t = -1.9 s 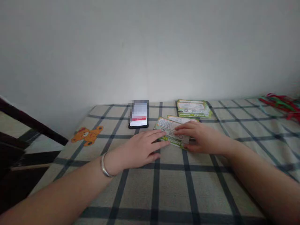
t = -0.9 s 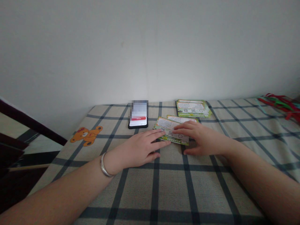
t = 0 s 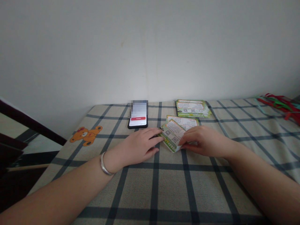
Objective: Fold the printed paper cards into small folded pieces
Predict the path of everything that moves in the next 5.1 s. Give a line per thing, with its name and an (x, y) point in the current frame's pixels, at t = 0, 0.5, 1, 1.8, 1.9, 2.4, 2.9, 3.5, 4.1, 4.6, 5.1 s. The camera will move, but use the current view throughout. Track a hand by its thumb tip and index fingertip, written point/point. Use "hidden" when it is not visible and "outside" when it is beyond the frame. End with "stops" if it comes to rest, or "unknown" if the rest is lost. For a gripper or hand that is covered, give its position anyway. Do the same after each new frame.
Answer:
green-bordered printed paper card: (173, 136) (173, 139) (172, 139) (172, 139) (172, 140) (171, 140) (169, 139) (168, 138) (169, 137) (170, 138) (169, 142)
right hand: (185, 147)/(180, 149) (176, 148)/(173, 144) (171, 143)/(167, 140) (177, 150)/(173, 148) (176, 150)/(172, 147) (178, 149)/(171, 141) (175, 141)/(167, 134) (175, 142)/(169, 137) (176, 136)/(168, 132) (176, 135)/(170, 129) (176, 140)/(170, 139)

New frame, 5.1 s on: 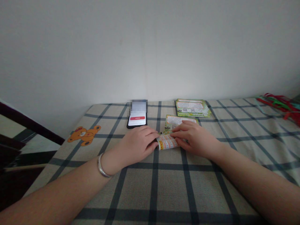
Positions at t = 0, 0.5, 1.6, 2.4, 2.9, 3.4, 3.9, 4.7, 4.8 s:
left hand: (157, 142)/(160, 138) (158, 144)/(154, 138) (158, 144)/(154, 137) (157, 144)/(155, 138) (157, 144)/(157, 138) (155, 142)/(157, 136) (155, 138)/(156, 136) (153, 134)/(155, 133) (153, 134)/(155, 133)
right hand: (176, 140)/(170, 138) (172, 145)/(167, 142) (171, 144)/(169, 142) (170, 141)/(167, 133) (171, 140)/(168, 134) (174, 138)/(171, 132) (177, 135)/(172, 131) stops

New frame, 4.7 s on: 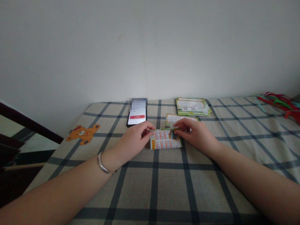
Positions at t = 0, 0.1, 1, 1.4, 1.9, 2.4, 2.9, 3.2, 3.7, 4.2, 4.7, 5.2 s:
left hand: (153, 132)/(155, 131) (153, 132)/(155, 131) (152, 133)/(152, 132) (153, 133)/(152, 134) (153, 134)/(153, 135) (154, 135)/(153, 134) (154, 135)/(155, 133) (155, 136)/(156, 137) (156, 140)/(155, 138) stops
right hand: (177, 132)/(175, 128) (176, 132)/(175, 128) (176, 132)/(176, 132) (176, 133)/(175, 133) (174, 134)/(174, 133) (174, 134)/(174, 133) (173, 134)/(170, 136) (173, 134)/(168, 137) (170, 142)/(168, 137) (168, 145)/(169, 137) (167, 145)/(169, 137) (168, 142)/(168, 135)

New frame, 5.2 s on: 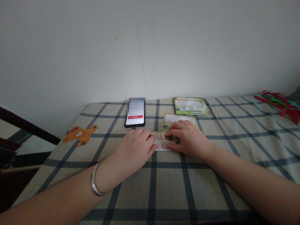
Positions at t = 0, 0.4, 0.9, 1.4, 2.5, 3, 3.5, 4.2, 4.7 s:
left hand: (154, 145)/(154, 140) (154, 146)/(152, 141) (154, 148)/(152, 142) (155, 148)/(154, 145) (151, 141)/(152, 132) (154, 146)/(153, 136) (153, 144)/(153, 137) (151, 135)/(152, 136) (150, 133)/(151, 127)
right hand: (166, 145)/(166, 138) (166, 147)/(165, 144) (166, 156)/(162, 156) (168, 151)/(163, 150) (167, 146)/(161, 143) (168, 140)/(164, 132) (168, 139)/(166, 135) (170, 136)/(169, 131) (173, 134)/(170, 126)

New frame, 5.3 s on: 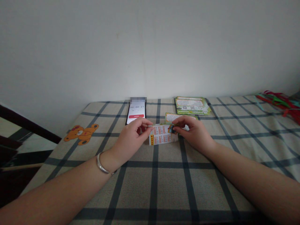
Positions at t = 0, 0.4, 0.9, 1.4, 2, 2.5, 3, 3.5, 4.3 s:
left hand: (151, 128)/(151, 126) (151, 129)/(151, 124) (153, 130)/(156, 124) (155, 134)/(157, 132) (156, 144)/(160, 140) (157, 138)/(159, 125) (155, 132)/(160, 125) (154, 133)/(160, 124) (151, 130)/(155, 126)
right hand: (174, 128)/(173, 124) (175, 127)/(173, 123) (177, 126)/(175, 125) (175, 132)/(172, 131) (173, 146)/(170, 144) (173, 145)/(169, 145) (172, 137)/(172, 137) (171, 134)/(170, 131) (174, 129)/(173, 123)

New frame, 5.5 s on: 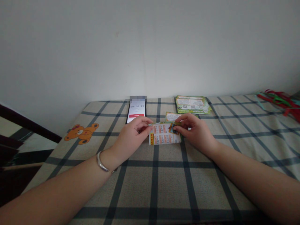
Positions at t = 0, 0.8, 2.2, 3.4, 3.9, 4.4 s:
left hand: (152, 128)/(152, 124) (151, 128)/(153, 125) (152, 132)/(153, 131) (156, 139)/(154, 135) (156, 143)/(153, 134) (155, 144)/(158, 137)
right hand: (174, 128)/(176, 124) (173, 128)/(176, 125) (171, 132)/(172, 130) (166, 142)/(168, 136) (164, 144)/(168, 135) (169, 144)/(167, 135)

